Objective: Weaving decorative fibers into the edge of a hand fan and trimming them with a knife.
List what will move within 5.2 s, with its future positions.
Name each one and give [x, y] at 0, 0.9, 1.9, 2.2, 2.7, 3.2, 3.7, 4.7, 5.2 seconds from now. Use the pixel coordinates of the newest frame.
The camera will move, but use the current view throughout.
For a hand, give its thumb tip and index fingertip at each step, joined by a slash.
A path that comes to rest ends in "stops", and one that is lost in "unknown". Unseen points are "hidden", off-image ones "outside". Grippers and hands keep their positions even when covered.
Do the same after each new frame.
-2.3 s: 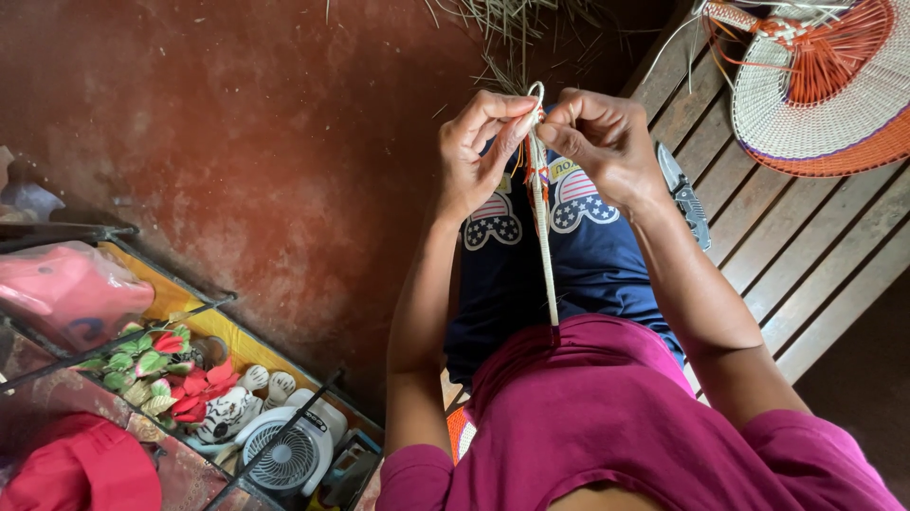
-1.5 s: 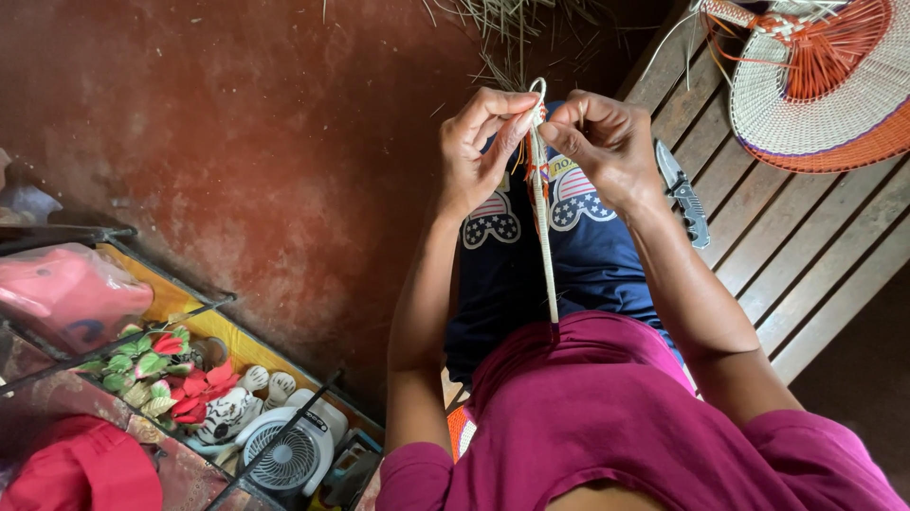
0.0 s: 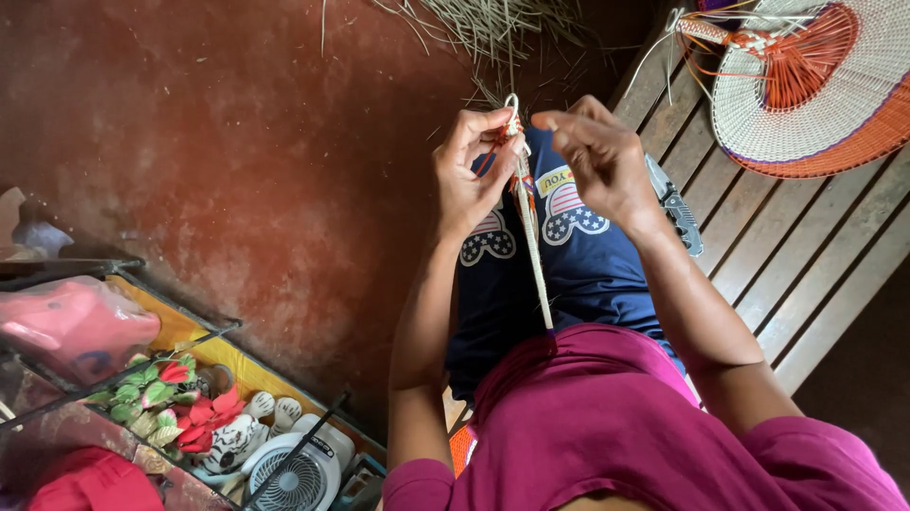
round woven cream and orange hand fan: [529, 227] [532, 228] [543, 234] [548, 236] [543, 232] stops
left hand: [519, 141]/[509, 114] [523, 146]/[515, 118] [539, 154]/[533, 118] [546, 162]/[545, 123] [532, 146]/[533, 118] [537, 147]/[529, 117] [537, 146]/[532, 116] [518, 140]/[517, 131] [517, 144]/[519, 129]
right hand: [559, 133]/[537, 124] [545, 139]/[527, 133] [541, 133]/[549, 129] [567, 101]/[583, 113] [536, 193]/[544, 195] [554, 152]/[543, 129] [551, 145]/[542, 128] [533, 137]/[535, 136] [553, 142]/[554, 140]

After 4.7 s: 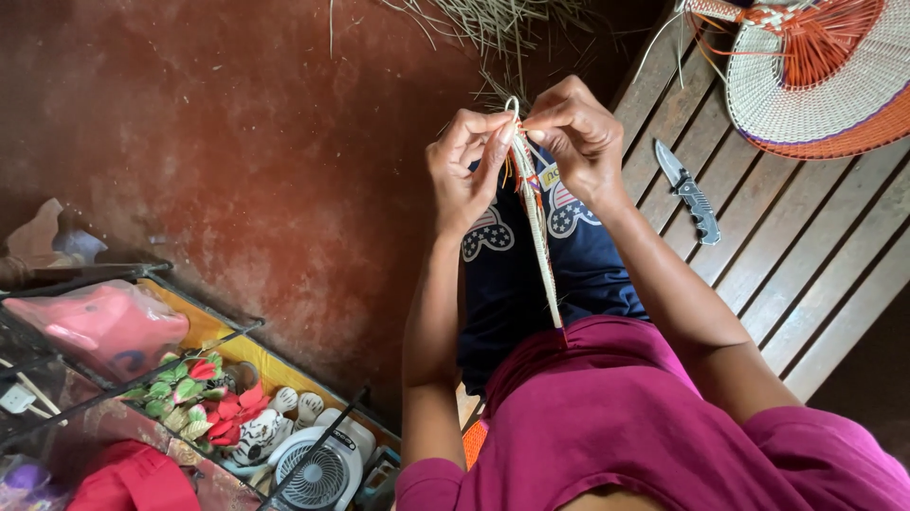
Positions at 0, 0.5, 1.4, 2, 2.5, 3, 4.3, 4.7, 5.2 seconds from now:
round woven cream and orange hand fan: [536, 227] [535, 228] [539, 224] [539, 220] [541, 221] [547, 221] [553, 224] stops
left hand: [509, 134]/[508, 126] [509, 139]/[510, 123] [523, 146]/[513, 123] [517, 131]/[516, 105] [522, 133]/[523, 112] [531, 136]/[534, 111] [544, 141]/[545, 115] stops
right hand: [526, 130]/[526, 130] [547, 134]/[547, 133] [532, 146]/[532, 146] [538, 137]/[540, 144] [540, 138]/[543, 142] [548, 136]/[552, 138] [561, 133]/[565, 137] stops

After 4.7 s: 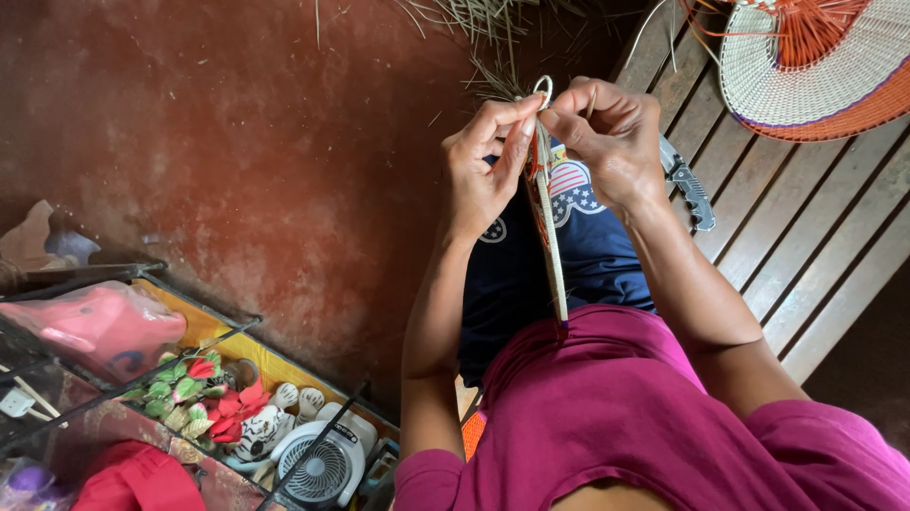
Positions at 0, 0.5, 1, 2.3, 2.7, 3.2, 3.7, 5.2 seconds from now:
round woven cream and orange hand fan: [546, 216] [547, 216] [546, 217] [562, 238] [554, 237] [538, 245] stops
left hand: [536, 130]/[536, 102] [534, 124]/[535, 101] [536, 130]/[534, 100] [506, 103]/[491, 71] [489, 126]/[475, 79] [462, 110]/[468, 107] [467, 111]/[475, 105] [467, 130]/[468, 120]
right hand: [549, 118]/[554, 125] [549, 122]/[554, 130] [536, 114]/[548, 106] [582, 67]/[577, 90] [561, 122]/[526, 96] [515, 138]/[494, 126] [510, 141]/[485, 120] [494, 134]/[494, 142]

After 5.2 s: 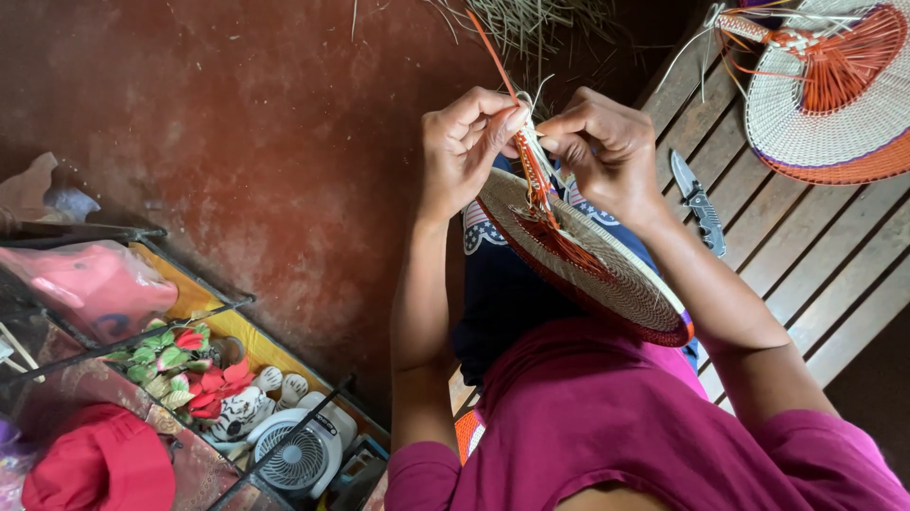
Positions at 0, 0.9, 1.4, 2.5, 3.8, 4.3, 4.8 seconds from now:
round woven cream and orange hand fan: [576, 250] [570, 255] [571, 257] [552, 255] [561, 255] stops
left hand: [521, 123]/[524, 114] [507, 161]/[509, 153] [513, 170]/[515, 166] [485, 141]/[469, 137] [503, 137]/[496, 133] [499, 142]/[494, 136] [513, 144]/[509, 136]
right hand: [543, 132]/[543, 140] [528, 140]/[519, 150] [527, 138]/[515, 146] [536, 146]/[517, 147] [536, 146]/[529, 141] [538, 146]/[525, 148] [522, 156]/[529, 161]

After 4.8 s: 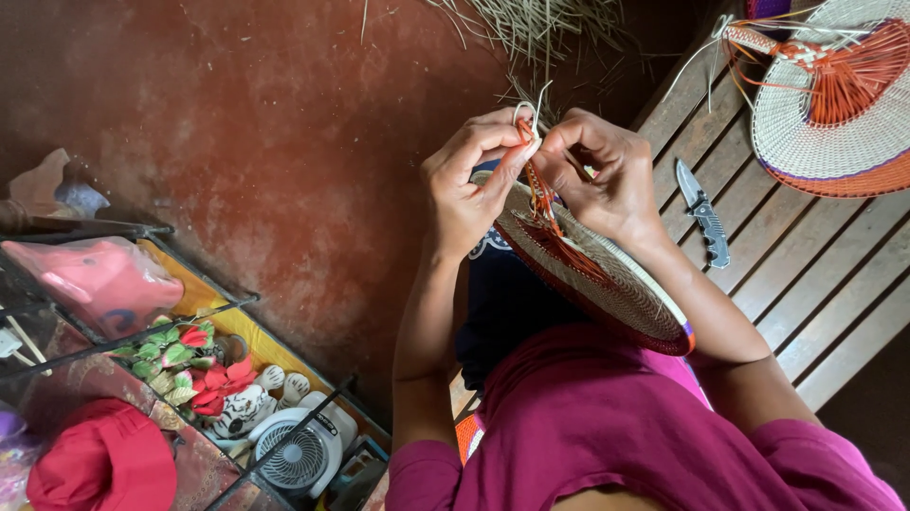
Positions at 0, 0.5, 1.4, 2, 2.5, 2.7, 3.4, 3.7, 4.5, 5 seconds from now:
left hand: [528, 142]/[525, 135] [534, 145]/[535, 131] [541, 149]/[534, 94] [543, 156]/[539, 99] [545, 155]/[545, 101] [549, 156]/[548, 106] [554, 148]/[552, 100] [545, 136]/[548, 99] [548, 136]/[553, 112] [553, 136]/[559, 109]
right hand: [536, 155]/[543, 160] [552, 189]/[556, 195] [583, 181]/[583, 181] [572, 169]/[570, 172] [555, 171]/[561, 180] [549, 172]/[561, 188] [559, 172]/[568, 189] [571, 178]/[573, 191] [573, 171]/[569, 148] [577, 174]/[569, 144]

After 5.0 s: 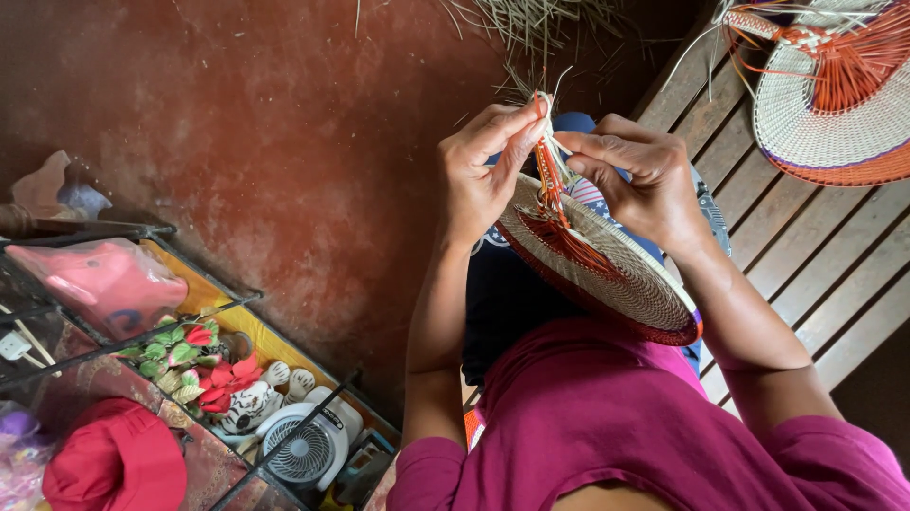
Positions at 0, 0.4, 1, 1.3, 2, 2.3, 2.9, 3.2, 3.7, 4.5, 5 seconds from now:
left hand: [541, 130]/[545, 102] [540, 131]/[543, 102] [539, 130]/[541, 104] [532, 130]/[533, 106] [521, 135]/[530, 114] [520, 135]/[526, 113] [462, 170]/[472, 168] [534, 160]/[532, 148] [511, 128]/[503, 123] [504, 131]/[502, 128] [513, 133]/[506, 127]
right hand: [567, 168]/[557, 138] [568, 167]/[557, 141] [567, 158]/[551, 138] [556, 159]/[544, 142] [551, 137]/[542, 142] [547, 140]/[542, 144] [539, 142]/[538, 145] [534, 142]/[534, 142] [539, 133]/[534, 136] [540, 131]/[533, 138] [543, 148]/[534, 146]

